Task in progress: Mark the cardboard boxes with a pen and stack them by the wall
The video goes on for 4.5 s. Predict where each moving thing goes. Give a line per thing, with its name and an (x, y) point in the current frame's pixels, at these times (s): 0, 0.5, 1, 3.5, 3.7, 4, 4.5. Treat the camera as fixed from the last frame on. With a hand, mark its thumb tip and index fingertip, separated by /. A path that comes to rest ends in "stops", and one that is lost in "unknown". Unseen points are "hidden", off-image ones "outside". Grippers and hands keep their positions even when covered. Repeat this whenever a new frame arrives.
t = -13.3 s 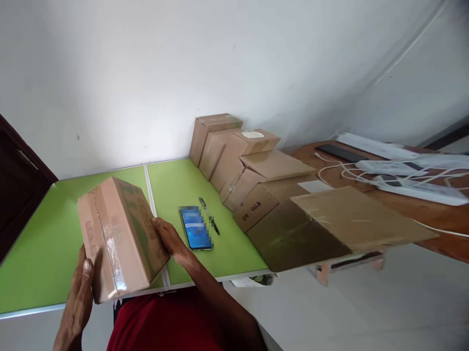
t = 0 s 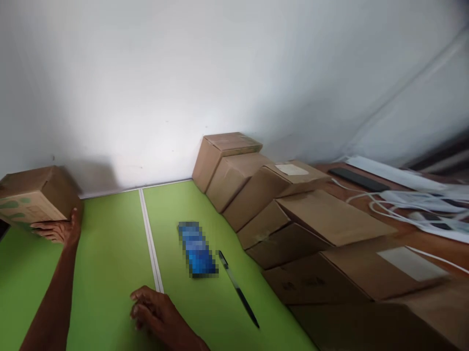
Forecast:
cardboard box with torn corner: (381, 325) (381, 325) (381, 325) (176, 323) (119, 328) (142, 323) (130, 319)
right hand: (130, 306)/(130, 304) (201, 289)/(191, 283) unknown

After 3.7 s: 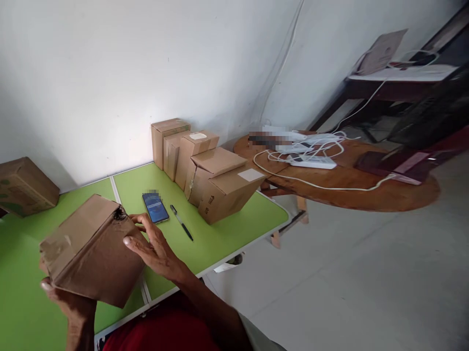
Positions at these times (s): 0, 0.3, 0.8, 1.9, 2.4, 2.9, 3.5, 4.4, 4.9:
cardboard box with torn corner: (95, 251) (111, 248) (105, 251) (107, 250) (107, 243) (111, 246) stops
black-capped pen: (182, 222) (182, 222) (182, 222) (182, 222) (182, 222) (182, 216) (159, 219) (156, 220) (169, 208)
left hand: (50, 268)/(66, 237) (81, 257)/(70, 226) (63, 242)/(62, 222) (102, 235)/(83, 224) unknown
right hand: (123, 240)/(126, 224) (129, 228)/(135, 223) (113, 227)/(111, 204) (96, 228)/(108, 200) (105, 223)/(109, 200) (186, 224)/(185, 223) (140, 219)/(138, 217) (126, 222)/(131, 226) (145, 202)/(144, 207)

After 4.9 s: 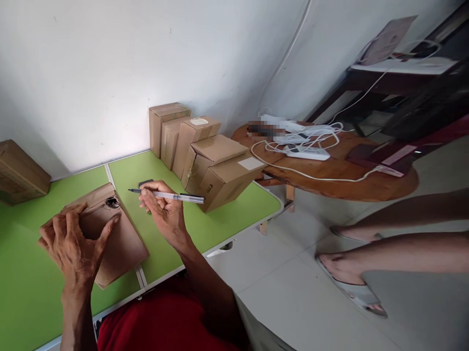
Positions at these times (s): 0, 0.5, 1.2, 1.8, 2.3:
cardboard box with torn corner: (108, 235) (103, 236) (102, 234) (107, 237) (96, 240)
black-capped pen: (166, 196) (156, 222) (158, 222) hidden hidden
smartphone: (147, 186) (147, 186) (148, 188) (138, 198) (114, 227)
right hand: (141, 189)/(141, 195) (160, 228)/(160, 228) (142, 204)/(152, 194) (147, 206)/(141, 198) (122, 249)/(118, 226)

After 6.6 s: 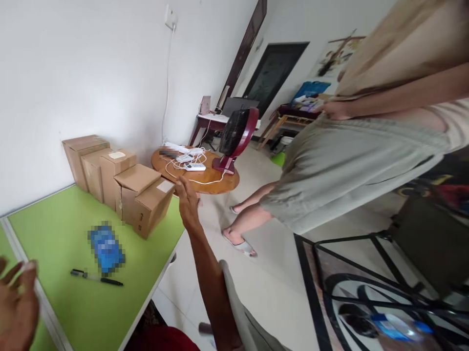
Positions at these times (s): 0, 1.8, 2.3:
cardboard box with white label: (152, 207) outside outside
right hand: (178, 180)/(173, 176) outside/(61, 293) (56, 313)/(60, 297)

